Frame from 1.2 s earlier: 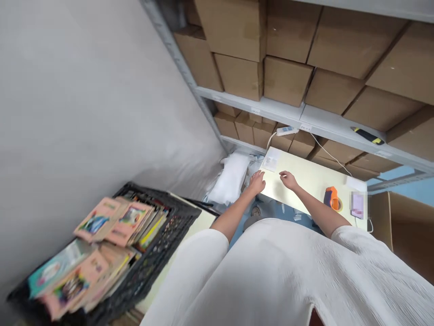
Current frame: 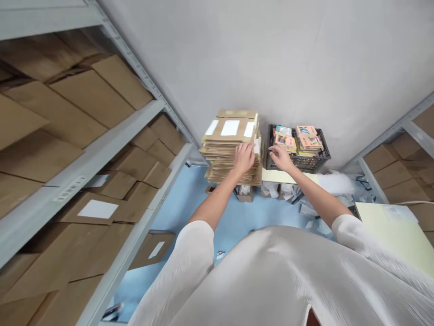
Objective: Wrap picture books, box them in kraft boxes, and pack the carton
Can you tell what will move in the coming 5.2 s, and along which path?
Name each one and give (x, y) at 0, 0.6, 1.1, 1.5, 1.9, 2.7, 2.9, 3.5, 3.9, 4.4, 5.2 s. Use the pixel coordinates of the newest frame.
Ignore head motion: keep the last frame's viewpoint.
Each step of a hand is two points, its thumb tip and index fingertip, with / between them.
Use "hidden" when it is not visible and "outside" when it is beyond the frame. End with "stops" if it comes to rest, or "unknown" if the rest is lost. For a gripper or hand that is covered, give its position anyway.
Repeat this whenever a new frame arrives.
small kraft box with white labels: (231, 127) (231, 127) (231, 125) (241, 123) (295, 133) (424, 225) outside (420, 246) (416, 249) (403, 248) (403, 250)
left hand: (253, 152)/(256, 146) (228, 145)/(231, 139) (226, 142)/(234, 134) (236, 139)/(246, 131) (292, 148)/(301, 144) (410, 225)/(420, 233) (415, 235)/(427, 247) (401, 243)/(410, 251) (403, 241)/(409, 246) (390, 249)/(395, 248) (388, 251)/(393, 249)
right hand: (270, 154)/(267, 150) (240, 146)/(240, 140) (238, 141)/(236, 136) (251, 138)/(245, 129) (307, 151)/(301, 142) (431, 248)/(424, 235) outside/(432, 249) (415, 258)/(416, 259) (422, 265)/(421, 261) (415, 259)/(418, 255) (408, 263)/(422, 270)

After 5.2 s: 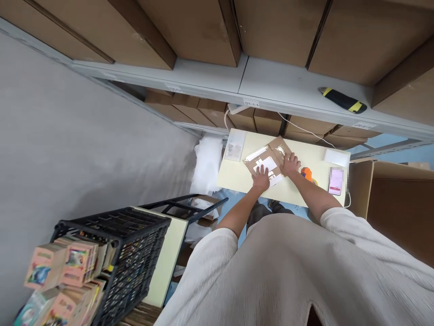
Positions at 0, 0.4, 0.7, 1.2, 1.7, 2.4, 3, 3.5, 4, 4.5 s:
small kraft box with white labels: (271, 162) (270, 163) (267, 166) (264, 167) (265, 167) (263, 168) (268, 152) (269, 160) stops
left hand: (268, 179)/(268, 168) (262, 178)/(266, 167) (255, 177)/(262, 167) (252, 172)/(255, 164) (255, 170)/(255, 161) (247, 160)/(245, 148) (247, 139)/(246, 137) (251, 153)/(253, 148) (256, 162)/(256, 155) unknown
right hand: (279, 164)/(286, 154) (276, 168)/(287, 163) (272, 172)/(284, 170) (275, 172)/(284, 170) (275, 171)/(285, 165) (276, 171)/(291, 162) (292, 156)/(295, 153) (291, 160)/(289, 155) (281, 164)/(287, 155) (281, 169)/(284, 162)

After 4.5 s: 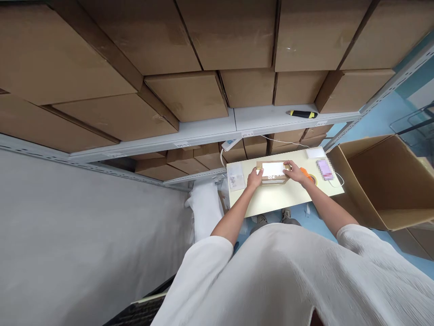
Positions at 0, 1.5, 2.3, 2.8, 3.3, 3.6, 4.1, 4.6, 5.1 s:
orange and blue tape dispenser: (307, 176) (307, 176) (305, 176) (295, 159) (278, 162) (279, 163) (290, 163) stops
right hand: (284, 171)/(284, 165) (286, 172)/(285, 167) (304, 183)/(304, 181) (300, 159)/(298, 160) (284, 162)/(283, 160) (284, 171)/(287, 163) (295, 172)/(298, 163) stops

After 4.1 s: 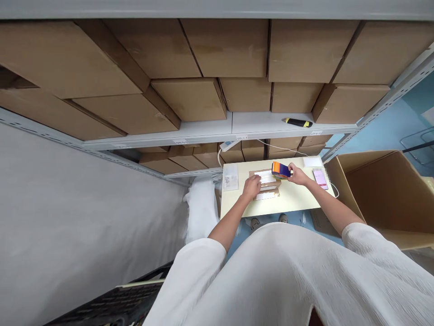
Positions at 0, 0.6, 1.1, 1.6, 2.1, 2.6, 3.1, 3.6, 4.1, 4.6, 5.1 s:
orange and blue tape dispenser: (281, 170) (283, 170) (282, 170) (275, 171) (267, 170) (270, 168) (264, 171) (265, 171) (265, 172) (266, 173) (281, 171)
left hand: (259, 183)/(263, 179) (272, 171)/(272, 165) (272, 171)/(269, 166) (265, 173)/(262, 171) (255, 173)/(253, 171) (245, 172)/(243, 173) (245, 180)/(243, 180) (251, 180)/(248, 180) unknown
right hand: (286, 179)/(290, 171) (286, 179)/(291, 171) (287, 179)/(290, 171) (282, 179)/(278, 168) (278, 178)/(275, 171) (283, 175)/(280, 169) (278, 177)/(274, 171) (277, 176)/(273, 171) (276, 177)/(272, 171) (279, 178)/(273, 172) (290, 177)/(287, 171)

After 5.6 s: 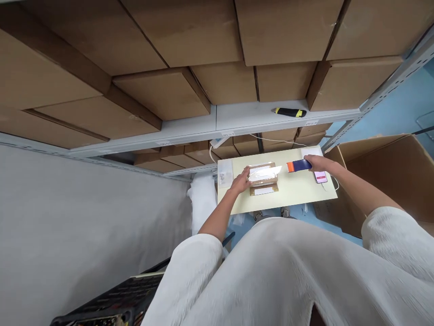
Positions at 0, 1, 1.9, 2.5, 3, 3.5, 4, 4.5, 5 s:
small kraft box with white labels: (263, 178) (264, 179) (264, 179) (265, 179) (264, 179) (264, 179) (259, 164) (263, 173) (262, 173)
orange and blue tape dispenser: (298, 166) (283, 170) (297, 177) (301, 172) stops
left hand: (251, 183)/(249, 166) (252, 182)/(252, 165) (253, 183)/(252, 166) (254, 183)/(253, 167) (257, 179)/(248, 164) (254, 172)/(250, 167) (247, 166)/(246, 163) (254, 184)/(247, 175) (251, 171)/(242, 165)
right hand: (311, 170)/(306, 164) (291, 173)/(286, 166) (294, 175)/(299, 177) (300, 179)/(301, 175) (277, 171)/(283, 164) (274, 169)/(275, 164) (274, 163)/(276, 157) (277, 178)/(279, 174) (275, 168)/(277, 162)

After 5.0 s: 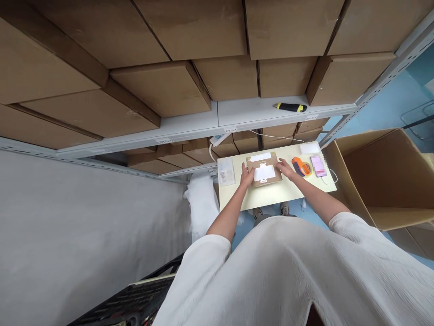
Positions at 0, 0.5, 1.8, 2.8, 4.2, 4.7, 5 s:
picture book wrapped in white foam: (226, 171) (226, 171) (226, 171) (225, 170) (259, 157) (265, 168) (265, 168)
left hand: (253, 166)/(243, 161) (246, 168)/(243, 166) (259, 176)/(254, 169) (227, 174)/(224, 171) (247, 164)/(247, 161) (252, 166)/(254, 161) (242, 167)/(238, 166)
right hand: (276, 163)/(277, 157) (284, 160)/(279, 162) (276, 171)/(276, 164) (276, 177)/(272, 156) (276, 177)/(272, 155) (279, 171)/(282, 153) (287, 158)/(286, 152)

